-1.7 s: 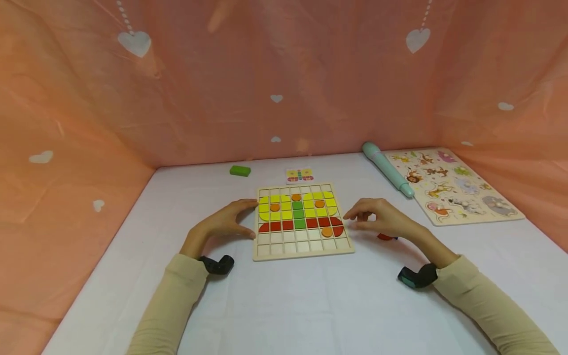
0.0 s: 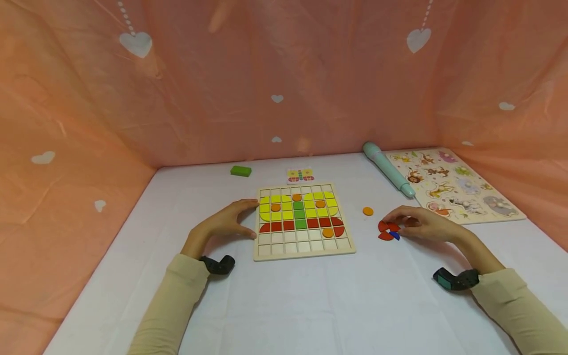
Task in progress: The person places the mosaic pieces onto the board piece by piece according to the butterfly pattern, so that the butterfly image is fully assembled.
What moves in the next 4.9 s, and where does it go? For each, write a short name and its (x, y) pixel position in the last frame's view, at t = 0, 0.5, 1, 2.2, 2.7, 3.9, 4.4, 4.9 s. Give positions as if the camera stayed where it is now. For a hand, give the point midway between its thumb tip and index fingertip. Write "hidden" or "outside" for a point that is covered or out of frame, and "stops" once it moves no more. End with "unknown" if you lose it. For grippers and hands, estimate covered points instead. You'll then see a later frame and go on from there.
red quarter-circle mosaic piece: (391, 227) (391, 226) (395, 222) (338, 220) (317, 229) stops
right hand: (389, 226) (388, 227) (387, 225) (337, 221) (312, 233) (310, 236) (329, 213) (386, 223)

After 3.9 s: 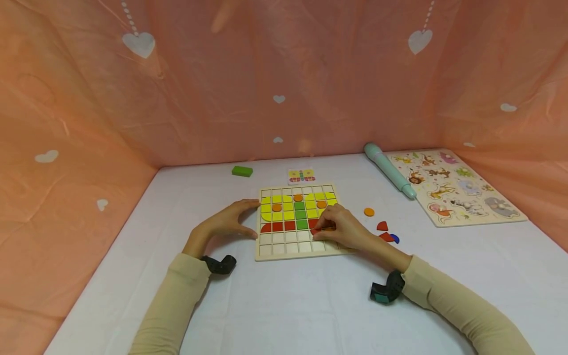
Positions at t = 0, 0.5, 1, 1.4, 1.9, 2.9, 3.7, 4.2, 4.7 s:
blue semicircle mosaic piece: (395, 239) (395, 239) (395, 239) (394, 238) (391, 237) (304, 229) stops
right hand: (311, 236) (330, 213) (387, 223) (390, 236) (387, 238) (300, 233) (297, 234) (317, 211) (375, 220)

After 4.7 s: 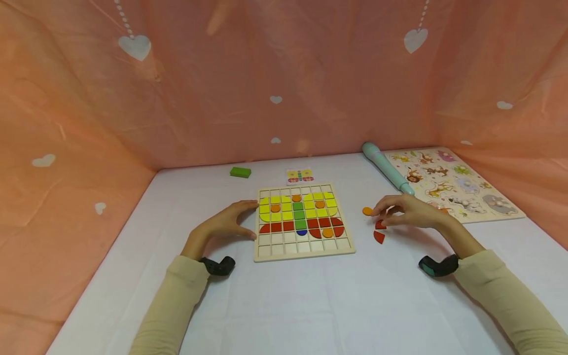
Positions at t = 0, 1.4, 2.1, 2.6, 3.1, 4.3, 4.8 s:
red quarter-circle mosaic piece: (380, 225) (379, 223) (378, 222) (348, 216) (291, 233) (289, 236) (289, 236)
right hand: (373, 219) (375, 225) (374, 226) (344, 220) (287, 236) (304, 214) (361, 211)

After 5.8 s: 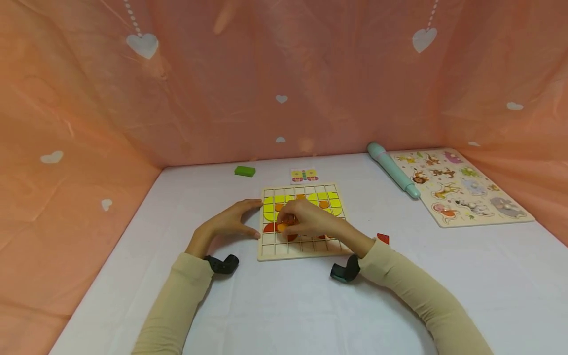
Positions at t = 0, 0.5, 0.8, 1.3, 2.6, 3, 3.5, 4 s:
red quarter-circle mosaic piece: (383, 238) (383, 238) (383, 238) hidden (381, 235) (335, 221) (270, 226) hidden
right hand: (278, 229) (273, 238) (273, 239) (294, 218) (376, 239) (332, 224) (268, 228) unknown

